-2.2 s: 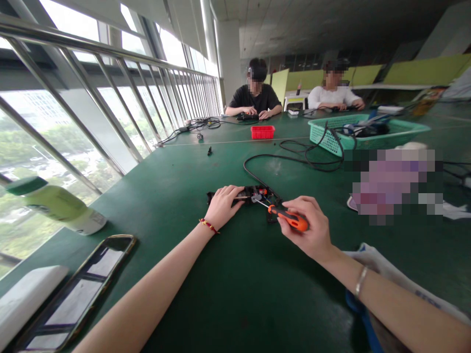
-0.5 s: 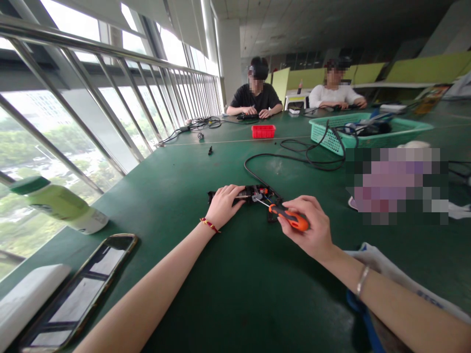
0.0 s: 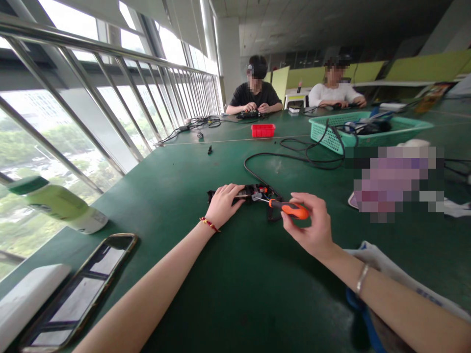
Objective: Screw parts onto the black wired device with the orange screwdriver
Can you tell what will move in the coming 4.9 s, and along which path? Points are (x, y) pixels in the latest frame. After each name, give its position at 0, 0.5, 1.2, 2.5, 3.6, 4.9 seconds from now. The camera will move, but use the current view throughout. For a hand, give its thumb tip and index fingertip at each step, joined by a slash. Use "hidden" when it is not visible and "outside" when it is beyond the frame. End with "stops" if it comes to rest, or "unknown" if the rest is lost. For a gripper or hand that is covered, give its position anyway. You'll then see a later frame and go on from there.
right hand: (284, 215)/(291, 198) (284, 214)/(285, 205) (288, 213)/(288, 203) (290, 220)/(292, 206) (291, 218)/(290, 210) (287, 215)/(286, 204)

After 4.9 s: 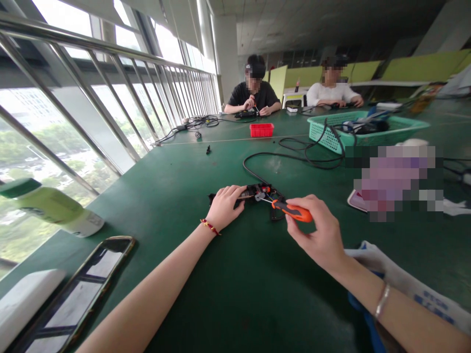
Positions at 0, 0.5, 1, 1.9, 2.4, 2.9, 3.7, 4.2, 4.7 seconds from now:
orange and black screwdriver: (288, 209) (292, 213) (294, 213) (302, 211) (301, 206) (300, 211) (300, 210) (301, 206) (300, 204)
right hand: (289, 216)/(288, 205) (295, 220)/(293, 205) (297, 223)/(291, 210) (306, 211)/(297, 211) (308, 210)/(304, 202) (307, 212)/(303, 204) (304, 212)/(304, 205) (305, 213)/(308, 198) (304, 214)/(308, 198)

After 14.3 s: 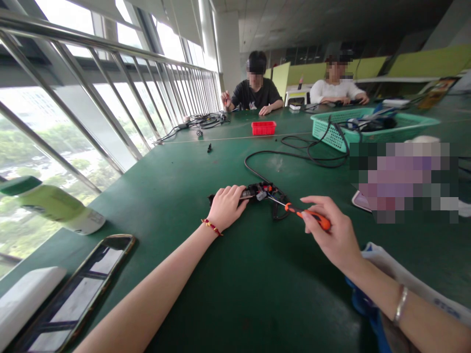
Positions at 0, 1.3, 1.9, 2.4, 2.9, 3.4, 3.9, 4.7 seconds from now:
orange and black screwdriver: (302, 214) (288, 228) (300, 211) (297, 212) (296, 213) (295, 213) (295, 212) (298, 209)
black wired device: (247, 193) (179, 187) (207, 180) (250, 197) (251, 196) stops
left hand: (248, 200)/(246, 189) (183, 188)/(180, 180) (210, 184)/(210, 174) (253, 202)/(255, 192) (200, 191)/(208, 176) (203, 193)/(207, 195) (262, 221)/(264, 222) (243, 205)/(246, 206)
right hand: (302, 215)/(302, 205) (285, 240)/(275, 230) (294, 219)/(288, 211) (293, 219)/(288, 208) (294, 223)/(286, 210) (294, 223)/(286, 210) (294, 222)/(285, 209) (294, 218)/(288, 206)

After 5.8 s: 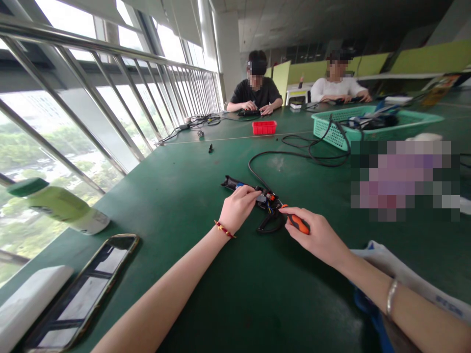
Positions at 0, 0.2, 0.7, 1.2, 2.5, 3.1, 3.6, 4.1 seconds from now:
orange and black screwdriver: (291, 218) (289, 217) (297, 209) (300, 209) (297, 215) (308, 205) (308, 215) (302, 215)
left hand: (255, 197)/(261, 194) (255, 198)/(261, 195) (239, 203)/(240, 200) (251, 208)/(252, 209) (268, 201)/(263, 203) (248, 198)/(250, 177) (252, 203)/(246, 194) (250, 203)/(242, 194)
right hand: (287, 225)/(280, 214) (285, 225)/(278, 213) (296, 218)/(291, 206) (298, 218)/(293, 206) (292, 220)/(289, 214) (303, 212)/(298, 202) (306, 218)/(304, 212) (300, 221)/(299, 213)

